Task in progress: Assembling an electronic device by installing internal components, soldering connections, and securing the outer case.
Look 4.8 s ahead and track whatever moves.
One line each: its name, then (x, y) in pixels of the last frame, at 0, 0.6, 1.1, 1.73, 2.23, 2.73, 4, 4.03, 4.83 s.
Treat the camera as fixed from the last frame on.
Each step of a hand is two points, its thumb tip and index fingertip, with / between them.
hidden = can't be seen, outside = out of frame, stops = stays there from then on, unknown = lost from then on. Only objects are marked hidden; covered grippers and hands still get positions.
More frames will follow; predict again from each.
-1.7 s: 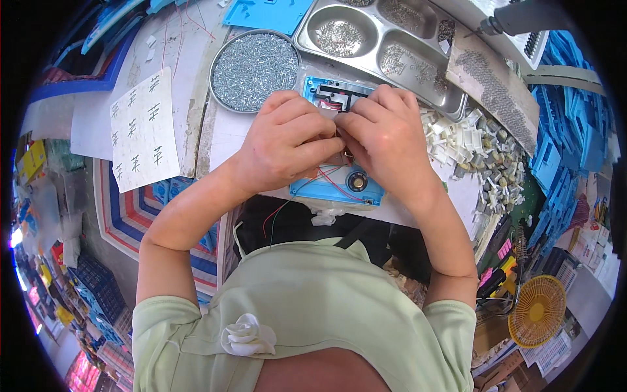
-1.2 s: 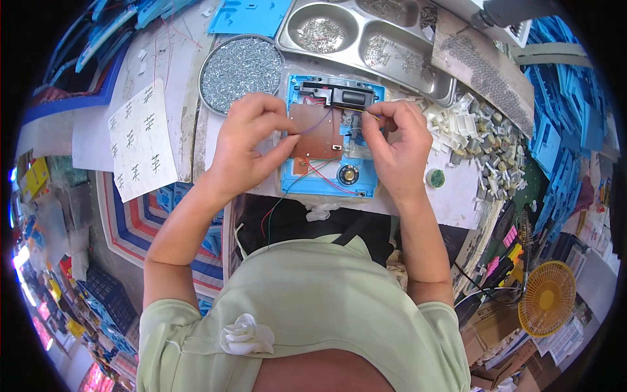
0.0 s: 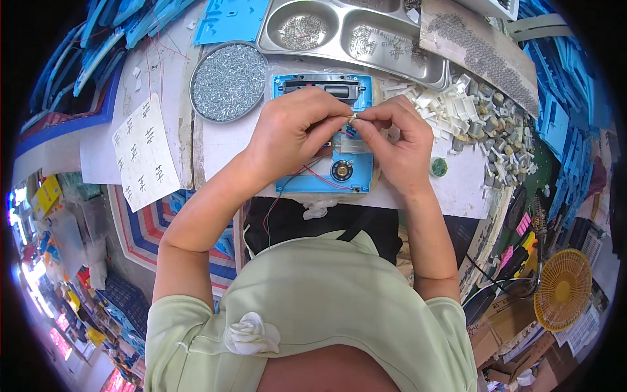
black-handled soldering iron: (541, 245) (541, 245) (540, 257) (429, 182) (423, 175) (419, 173) (424, 179) (425, 180) (434, 171)
left hand: (339, 116)/(344, 111) (341, 117)/(343, 110) (346, 126)/(347, 119) (343, 129)/(346, 121) (344, 129)/(346, 121) (344, 130)/(347, 122) (341, 128)/(349, 120) (339, 128)/(348, 119) (345, 121)/(356, 111)
right hand: (357, 126)/(362, 119) (498, 218)/(502, 214) (543, 250)/(545, 247) (402, 183)/(417, 169) (396, 182)/(411, 168) (391, 179)/(408, 166) (395, 182)/(411, 168) (396, 182)/(412, 168) (400, 172)/(415, 159)

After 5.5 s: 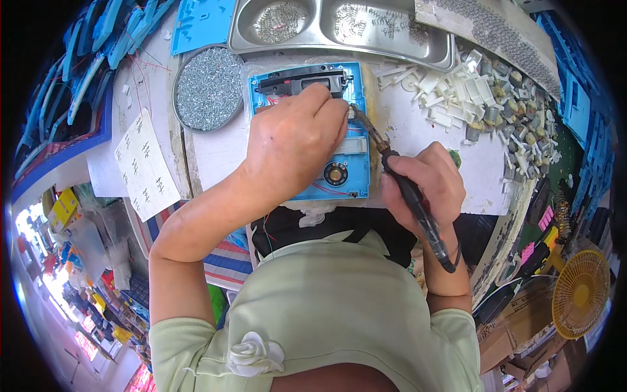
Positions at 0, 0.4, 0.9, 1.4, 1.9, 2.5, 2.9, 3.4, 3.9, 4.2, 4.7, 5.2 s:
black-handled soldering iron: (406, 183) (411, 188) (414, 188) (417, 190) (420, 191) (437, 185) (428, 172) (379, 103) (378, 118) (422, 121) (397, 171) (382, 168)
thin red wire: hidden hidden hidden hidden hidden hidden (320, 87) (325, 100) (325, 104) (319, 99) (313, 100) (312, 97)
left hand: (334, 117)/(342, 109) (334, 117)/(341, 110) (336, 118)/(342, 109) (336, 117)/(342, 107) (309, 112)/(321, 96) (314, 129)/(325, 119) (315, 100)/(308, 88) (314, 111)/(315, 97) (314, 116)/(312, 110) (309, 111)/(301, 106) (303, 110)/(295, 108) (301, 109)/(294, 106)
right hand: (383, 169)/(394, 157) (389, 174)/(400, 163) (393, 172)/(403, 161) (396, 174)/(409, 165) (400, 175)/(416, 166) (413, 171)/(433, 159) (399, 160)/(422, 141) (338, 100)/(348, 59) (345, 103)/(348, 66) (386, 121)/(412, 86) (374, 165)/(381, 144) (362, 161)/(361, 144)

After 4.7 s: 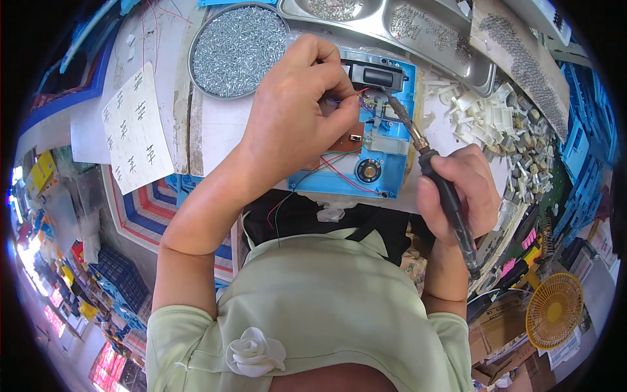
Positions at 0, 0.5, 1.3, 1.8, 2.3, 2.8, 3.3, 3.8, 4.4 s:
black-handled soldering iron: (442, 181) (426, 176) (430, 176) (426, 167) (429, 164) (437, 175) (441, 177) (435, 176) (429, 172)
right hand: (416, 170)/(436, 154) (402, 163)/(416, 149) (407, 165)/(417, 153) (403, 158)/(410, 141) (405, 156)/(417, 136) (412, 167)/(428, 148) (416, 167)/(432, 151) (410, 168)/(427, 150) (404, 162)/(419, 146)

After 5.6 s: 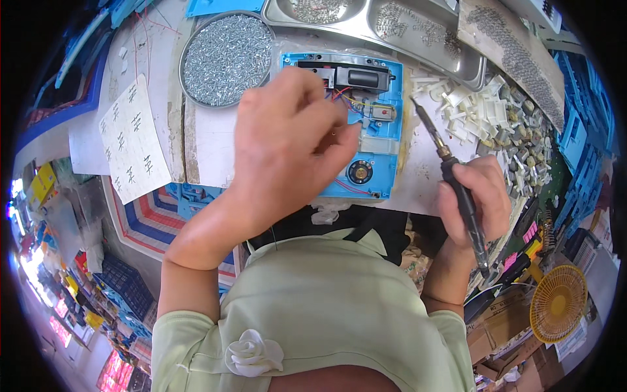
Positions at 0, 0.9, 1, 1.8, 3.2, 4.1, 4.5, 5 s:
black-handled soldering iron: (459, 188) (500, 214) (499, 214) (491, 238) (456, 248) (442, 237) (448, 242) (462, 241)
left hand: (344, 124)/(338, 115) (358, 151)/(371, 146) (361, 150)/(372, 144) (341, 158)/(350, 151) (343, 157)/(348, 153) (340, 159)/(350, 154) stops
right hand: (436, 177)/(456, 162) (444, 179)/(467, 165) (444, 179)/(467, 164) (432, 208)/(455, 180) (421, 223)/(431, 202) (412, 215)/(422, 196) (417, 217)/(428, 198) (427, 219)/(440, 199)

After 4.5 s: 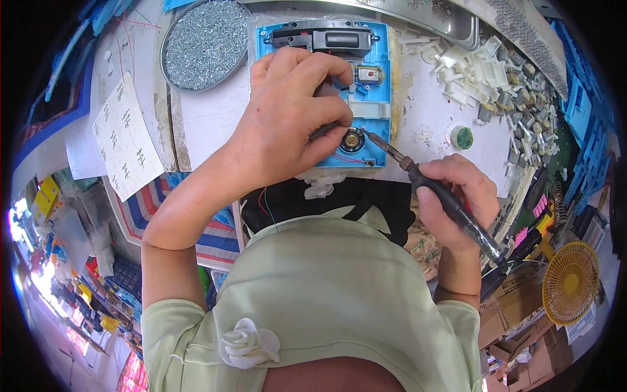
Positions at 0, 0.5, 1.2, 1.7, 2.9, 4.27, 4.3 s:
black-handled soldering iron: (439, 191) (454, 192) (443, 193) (423, 207) (559, 284) (560, 234) (560, 234)
left hand: (329, 129)/(338, 121) (327, 130)/(337, 122) (330, 138)/(340, 130) (331, 144)/(339, 133) (303, 131)/(329, 117) (340, 99)/(357, 75) (339, 100)/(357, 76)
right hand: (418, 186)/(427, 164) (429, 187)/(441, 165) (418, 188)/(425, 168) (401, 196)/(405, 180) (558, 272)/(556, 279) (384, 81)/(394, 83) (384, 81)/(393, 83)

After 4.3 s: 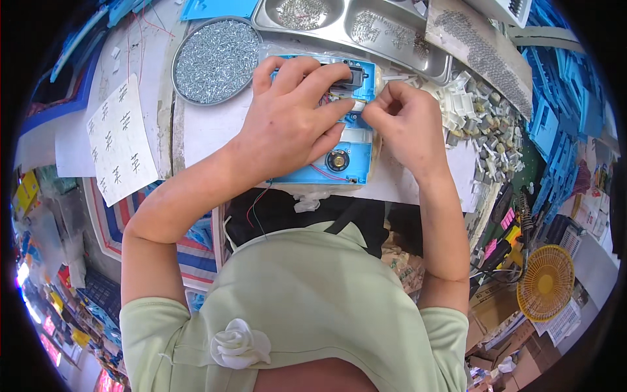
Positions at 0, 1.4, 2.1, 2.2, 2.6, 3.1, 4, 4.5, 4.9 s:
blue plastic case cover: hidden hidden (573, 152) (572, 158) (336, 39) (342, 115) (317, 120) stops
left hand: (331, 126)/(347, 106) (335, 93)/(339, 70) (306, 94)/(316, 47) (280, 84)/(275, 32) (350, 54)/(342, 14) (320, 120)/(288, 51) (282, 143)/(267, 103) (218, 81)/(213, 79) (221, 64)/(212, 69)
right hand: (368, 112)/(375, 113) (355, 104)/(363, 104) (584, 152)/(593, 148) (584, 178)/(599, 167) (460, 65)/(474, 20) (370, 152)/(393, 108) (359, 151)/(347, 114) (294, 64)/(298, 55) (233, 40)/(242, 37)

